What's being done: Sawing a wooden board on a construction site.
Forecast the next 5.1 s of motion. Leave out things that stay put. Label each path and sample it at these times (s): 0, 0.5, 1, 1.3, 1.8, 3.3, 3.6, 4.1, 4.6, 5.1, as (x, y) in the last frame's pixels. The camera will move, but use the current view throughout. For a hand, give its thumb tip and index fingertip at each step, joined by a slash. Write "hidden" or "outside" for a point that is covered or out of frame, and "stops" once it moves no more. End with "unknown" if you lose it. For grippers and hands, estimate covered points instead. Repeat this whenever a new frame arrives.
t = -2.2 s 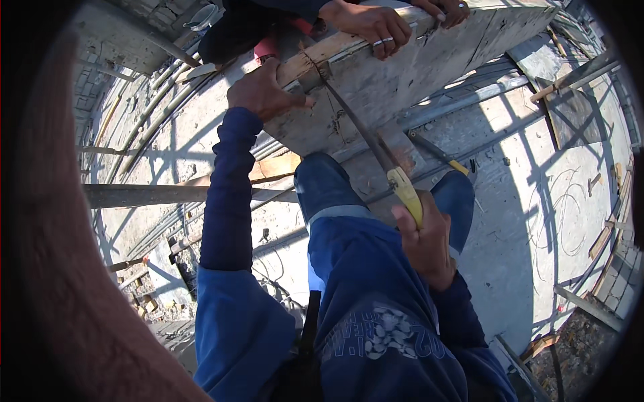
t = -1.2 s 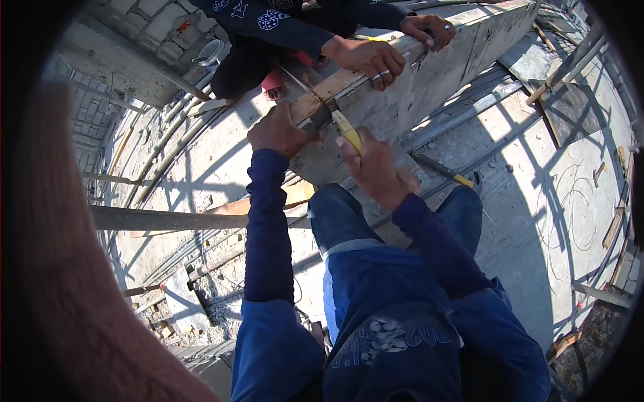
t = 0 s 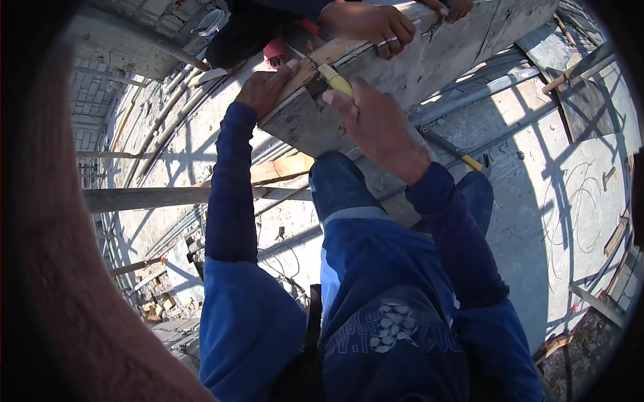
hand saw with yellow handle: (328, 73) (347, 108) (401, 182) (335, 86) (385, 162) (342, 92) (407, 180) (369, 121) (344, 92) (402, 169)
left hand: (297, 66)/(288, 86) (284, 79)/(291, 68) (289, 79)/(295, 75) (290, 79)/(291, 72) (294, 81)/(296, 72) (292, 79)/(299, 73) (297, 83)/(300, 78) (287, 78)/(293, 66) (290, 83)/(291, 72) (293, 70)/(293, 77)
right hand: (333, 105)/(353, 106) (354, 125)/(366, 132) (421, 224)/(423, 216) (343, 108)/(357, 113) (400, 197)/(404, 195) (352, 114)/(366, 117) (436, 229)/(434, 229) (383, 157)/(398, 161) (352, 114)/(367, 122) (423, 209)/(424, 212)

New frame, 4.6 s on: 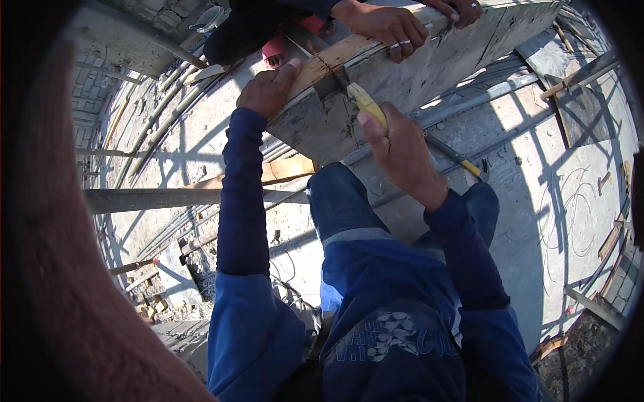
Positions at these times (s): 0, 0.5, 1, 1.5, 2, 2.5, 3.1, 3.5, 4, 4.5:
hand saw with yellow handle: (355, 91) (411, 172) (358, 100) (369, 104) (370, 105) (402, 164) (413, 190) (405, 173) (410, 193) (409, 181)
left hand: (297, 80)/(298, 69) (301, 67)/(300, 74) (296, 73)/(298, 86) (305, 78)/(313, 87) (305, 78)/(308, 83) (317, 108)/(286, 75) (319, 107)/(289, 75) (316, 112)/(286, 79) (318, 111)/(282, 70) (325, 111)/(289, 73)
right hand: (363, 114)/(377, 123) (432, 214)/(431, 217) (365, 131)/(376, 135) (381, 130)/(386, 141) (379, 132)/(385, 144) (425, 206)/(430, 209) (429, 240)/(434, 239) (419, 214)/(422, 214) (425, 231)/(425, 229) (422, 217)/(425, 218)

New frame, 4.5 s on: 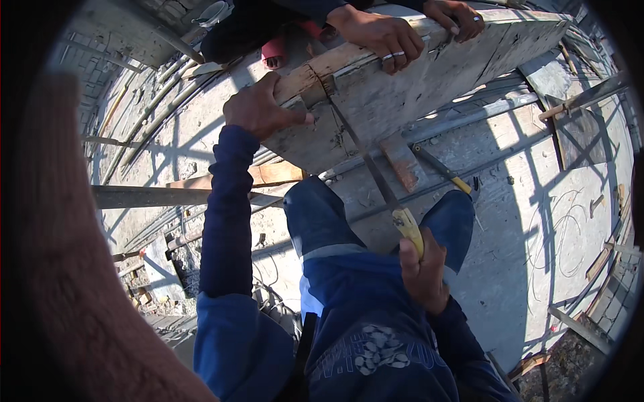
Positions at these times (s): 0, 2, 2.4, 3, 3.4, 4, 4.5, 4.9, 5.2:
hand saw with yellow handle: (390, 198) (348, 122) (385, 186) (392, 208) (394, 213) (390, 203) (383, 196) (376, 172) (384, 187)
left hand: (310, 120)/(277, 78) (317, 126)/(278, 92) (311, 118)/(270, 89) stops
right hand: (402, 236)/(405, 236) (349, 151)/(358, 151) (390, 226)/(399, 222) (400, 240)/(403, 235) (398, 243)/(407, 239) (388, 231)/(399, 227) (380, 224)/(389, 221) (379, 215)/(391, 209) (385, 212)/(391, 197)

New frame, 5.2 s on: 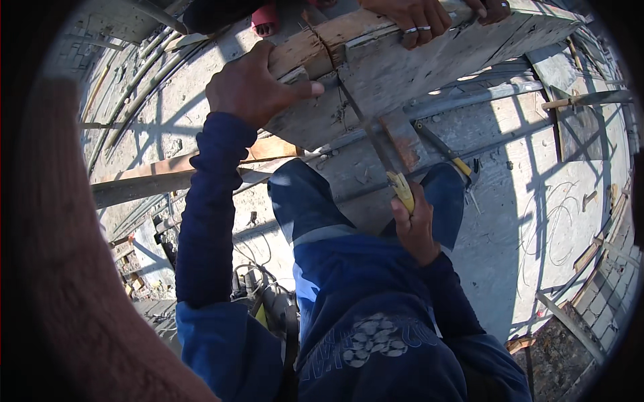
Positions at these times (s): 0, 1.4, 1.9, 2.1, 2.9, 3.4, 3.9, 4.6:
hand saw with yellow handle: (390, 169) (400, 202) (397, 193) (358, 113) (384, 171) (349, 111) (391, 185) (399, 190)
left hand: (315, 91)/(268, 54) (306, 81)/(263, 49) (309, 92)/(263, 58) (310, 85)/(262, 57) (306, 85)/(260, 46) (322, 78)/(291, 25) (335, 51)/(296, 26) (335, 48)/(295, 29)
right hand: (392, 196)/(397, 179) (402, 224)/(412, 206) (401, 225)/(411, 213) (364, 153)/(377, 156) (389, 204)/(401, 199) (348, 131)/(358, 133) (389, 215)/(401, 210) (398, 211)/(407, 207)

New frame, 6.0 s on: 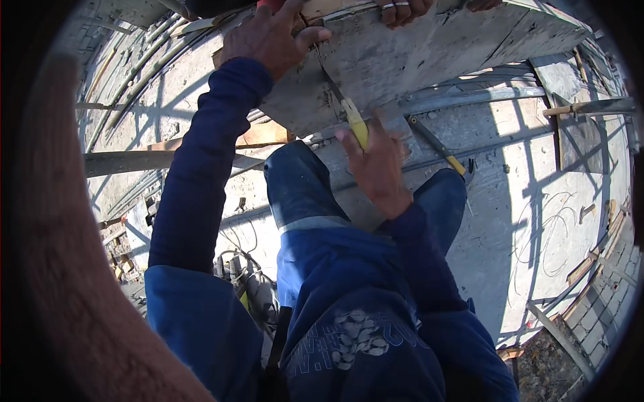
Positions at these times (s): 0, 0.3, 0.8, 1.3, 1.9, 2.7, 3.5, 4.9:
hand saw with yellow handle: (348, 105) (362, 136) (374, 158) (357, 132) (358, 132) (379, 186) (362, 167) (358, 140)
left hand: (309, 23)/outside (326, 26)/outside (332, 28)/(299, 5) (344, 29)/outside (333, 26)/(298, 1) unknown
right hand: (340, 133)/(357, 136) (355, 160)/(369, 166) (369, 183)/(380, 188) (351, 155)/(363, 156) (351, 149)/(360, 152) (378, 215)/(385, 214) (363, 194)/(370, 193) (356, 168)/(366, 169)

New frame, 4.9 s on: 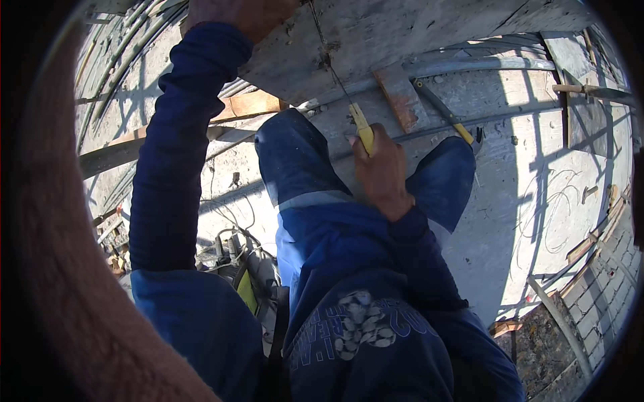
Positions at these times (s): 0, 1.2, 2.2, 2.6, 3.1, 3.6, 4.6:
hand saw with yellow handle: (355, 109) (344, 100) (351, 102) (348, 106) (384, 174) (336, 78) (340, 96)
right hand: (354, 140)/(366, 141) (340, 132)/(357, 127) (345, 125)/(357, 121) (342, 123)/(350, 122) (382, 207)/(392, 205) (338, 85)/(349, 82) (337, 127)/(351, 119)

